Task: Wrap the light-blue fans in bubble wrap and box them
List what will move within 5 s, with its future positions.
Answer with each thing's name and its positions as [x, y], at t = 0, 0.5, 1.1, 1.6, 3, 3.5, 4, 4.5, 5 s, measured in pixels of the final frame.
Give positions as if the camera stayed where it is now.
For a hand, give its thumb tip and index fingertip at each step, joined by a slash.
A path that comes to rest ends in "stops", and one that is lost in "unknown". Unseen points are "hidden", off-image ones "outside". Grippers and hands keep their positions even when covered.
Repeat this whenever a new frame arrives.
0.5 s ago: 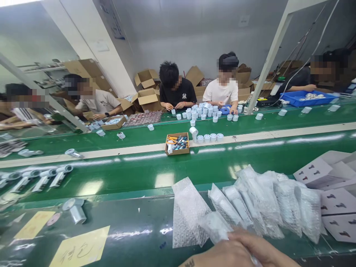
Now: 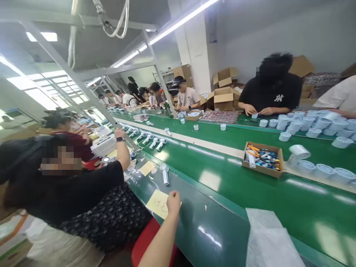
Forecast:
light-blue handheld fan: [165, 174] [202, 183] outside outside hidden hidden outside outside outside
bubble wrap bag: [271, 246] [271, 246] [280, 263] outside outside outside outside outside outside
left hand: [180, 191]/[181, 194] [204, 189]/[205, 194] outside outside unknown

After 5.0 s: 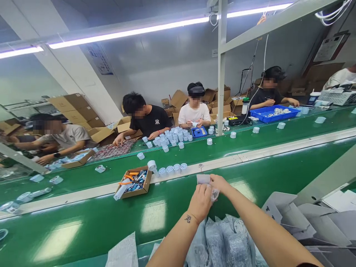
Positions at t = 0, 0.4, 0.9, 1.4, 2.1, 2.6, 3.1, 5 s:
small white product box: [206, 188] [207, 192] [214, 185] stops
small white product box: [278, 210] [278, 210] [278, 210] [242, 187] [238, 192] [240, 184] [271, 174] [271, 174]
bubble-wrapped fan: hidden hidden [199, 237] [204, 190] [240, 186] [243, 184] [247, 177] hidden
small white product box: hidden hidden hidden hidden hidden hidden [306, 221] [189, 193]
left hand: [210, 194]/[209, 186] [209, 200]/[210, 194] [197, 242]/[198, 226] [193, 182]/[190, 182] [245, 182]/[241, 177] [249, 204]/[245, 188] unknown

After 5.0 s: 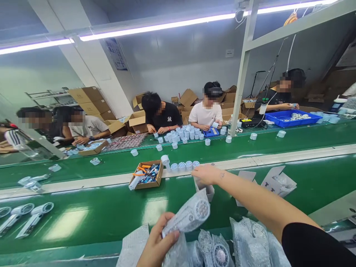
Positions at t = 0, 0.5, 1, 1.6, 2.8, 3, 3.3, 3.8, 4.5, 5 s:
small white product box: [245, 184] [245, 184] [245, 184] [262, 179] stops
small white product box: [205, 190] [208, 190] [209, 187] [210, 184] [221, 175] stops
bubble-wrapped fan: [186, 217] [196, 182] hidden hidden hidden hidden hidden hidden hidden hidden
bubble-wrapped fan: hidden hidden hidden hidden [247, 244] [249, 246] outside outside outside outside
left hand: [176, 231]/[174, 224] [191, 176]/[187, 180] [217, 180]/[211, 174] [209, 191]/[214, 189] [261, 256]/[241, 250] [257, 255]/[243, 251] outside/[260, 262] outside outside outside
right hand: [202, 181]/[193, 177] [210, 198]/[203, 180] unknown

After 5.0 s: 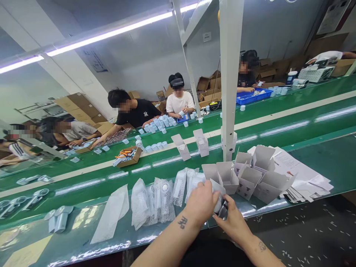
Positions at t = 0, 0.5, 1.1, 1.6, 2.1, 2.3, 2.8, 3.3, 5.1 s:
small white product box: [220, 202] [217, 201] [165, 156] [168, 154] stops
bubble-wrapped fan: [217, 200] [214, 207] hidden hidden hidden hidden hidden hidden hidden
small white product box: [211, 174] [211, 174] [208, 183] [206, 192] [210, 194] [208, 193] [215, 200] [210, 195] [153, 160]
bubble-wrapped fan: hidden [196, 195] [196, 195] [197, 191] [184, 195] [186, 200] [194, 194] [205, 192] hidden
small white product box: hidden hidden hidden hidden [227, 175] [227, 175] [227, 175] [227, 175] [216, 186]
bubble-wrapped fan: hidden hidden hidden hidden [200, 177] [200, 177] [200, 177] [200, 177] [192, 186]
left hand: [218, 199]/[212, 195] [207, 219]/[209, 215] [159, 157]/[161, 158] [197, 209]/[195, 194] [175, 194]/[176, 191] [181, 205]/[183, 199] [178, 202]/[176, 199] [208, 194]/[202, 188] [187, 192]/[187, 187]
right hand: [219, 215]/[222, 197] [231, 218]/[228, 198] [217, 195]/[218, 199] [217, 205]/[212, 194] [215, 205]/[211, 190] [214, 203]/[210, 188] [214, 204]/[209, 189] [215, 205]/[211, 187] [220, 198]/[218, 186]

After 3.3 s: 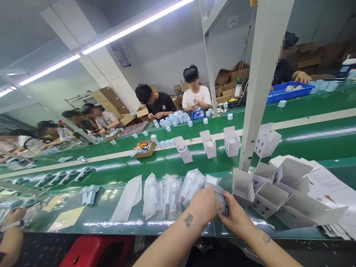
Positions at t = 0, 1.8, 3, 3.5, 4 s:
small white product box: [220, 201] [166, 155] stops
small white product box: [243, 186] [229, 197] [209, 196] [150, 153] hidden
bubble-wrapped fan: [212, 182] [202, 190] [195, 189] hidden hidden
small white product box: hidden [266, 201] [266, 201] [246, 201] [228, 201]
left hand: [219, 205]/[213, 197] [197, 196]/[196, 190] [203, 203]/[202, 205] [149, 158]/[152, 160] [183, 193]/[184, 187]
right hand: [225, 216]/[222, 196] [231, 210]/[231, 196] unknown

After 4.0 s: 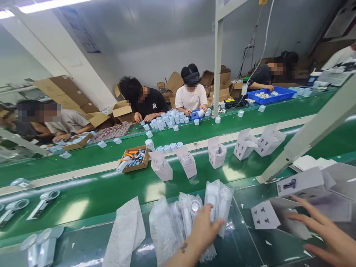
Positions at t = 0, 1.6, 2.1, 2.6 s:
small white product box: [275, 217] [261, 202] [194, 204] [148, 169]
bubble-wrapped fan: [211, 204] [250, 204] hidden hidden
small white product box: hidden [288, 188] [288, 188] [265, 200]
left hand: [214, 215]/[211, 205] [268, 227]/[264, 215] [183, 212]/[186, 216] [148, 174]/[150, 174]
right hand: [302, 238]/[284, 216] [282, 223]/[266, 197] unknown

